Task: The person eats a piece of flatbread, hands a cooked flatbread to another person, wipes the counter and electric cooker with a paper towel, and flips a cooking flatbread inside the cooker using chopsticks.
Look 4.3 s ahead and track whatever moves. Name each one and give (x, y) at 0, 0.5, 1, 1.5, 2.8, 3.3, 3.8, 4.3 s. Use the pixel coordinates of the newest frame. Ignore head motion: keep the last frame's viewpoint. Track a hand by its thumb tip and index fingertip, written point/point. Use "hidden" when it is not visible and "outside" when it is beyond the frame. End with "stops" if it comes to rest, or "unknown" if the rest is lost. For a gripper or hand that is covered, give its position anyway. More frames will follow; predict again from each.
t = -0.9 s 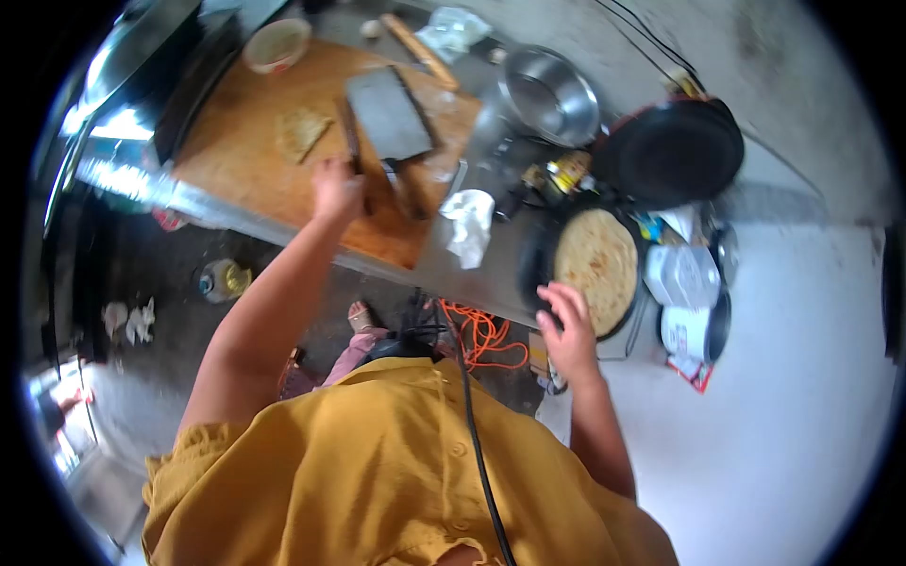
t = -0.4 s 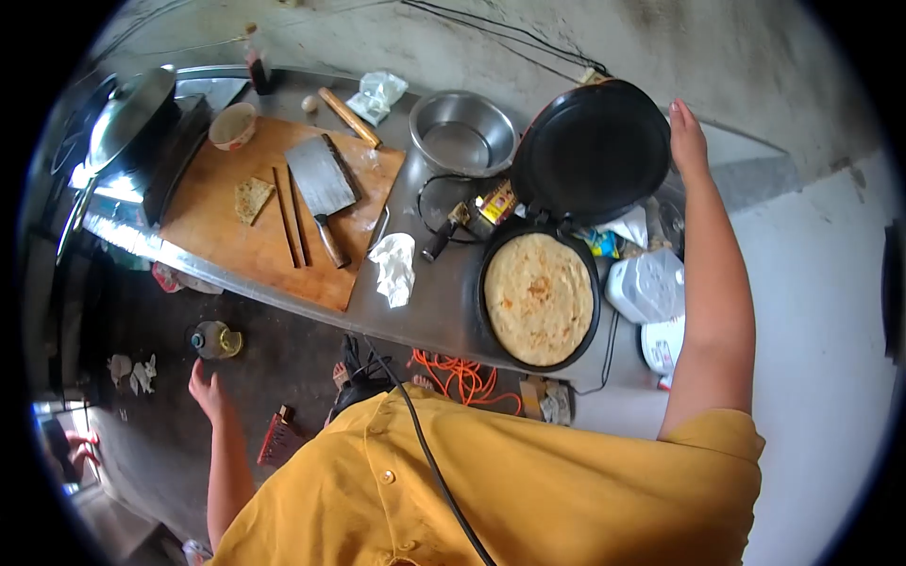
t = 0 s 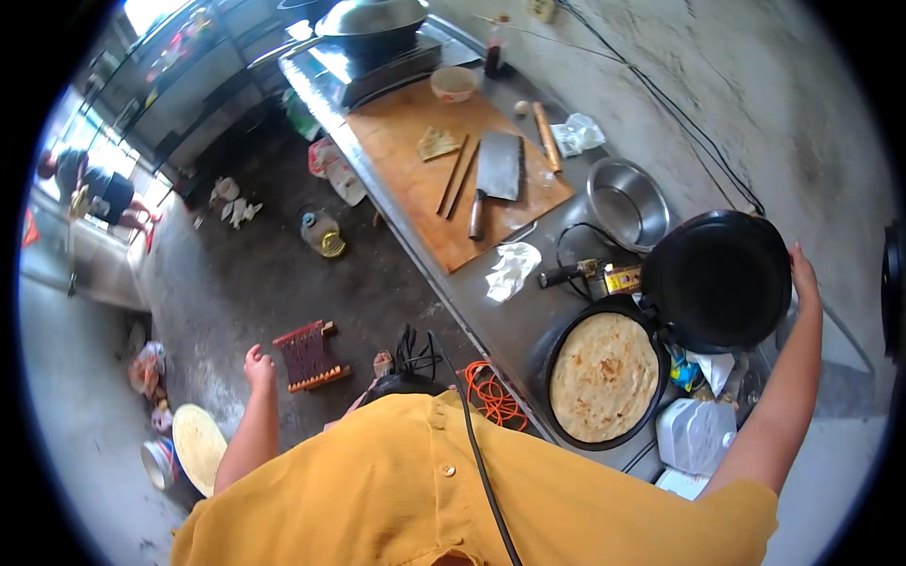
red electric cooker lid with black inside: (716, 280) (668, 367) (598, 381) (556, 415) hidden hidden hidden hidden
folded cooked flatbread: hidden hidden hidden hidden (209, 493) (253, 535) stops
left hand: (268, 359)/(260, 347) (300, 339)/(296, 323) (273, 362)/(269, 347) (252, 387)/(247, 374) (232, 480)/(227, 481) (283, 479)/(276, 475) (302, 482)/(296, 477) (284, 468)/(277, 461)
right hand: (798, 240)/(785, 250) (714, 405)/(714, 394) (562, 451)/(576, 441) (532, 390)/(540, 373) (372, 347)/(368, 341) (350, 373)/(347, 367) (353, 376)/(351, 370) (370, 373)/(366, 366)

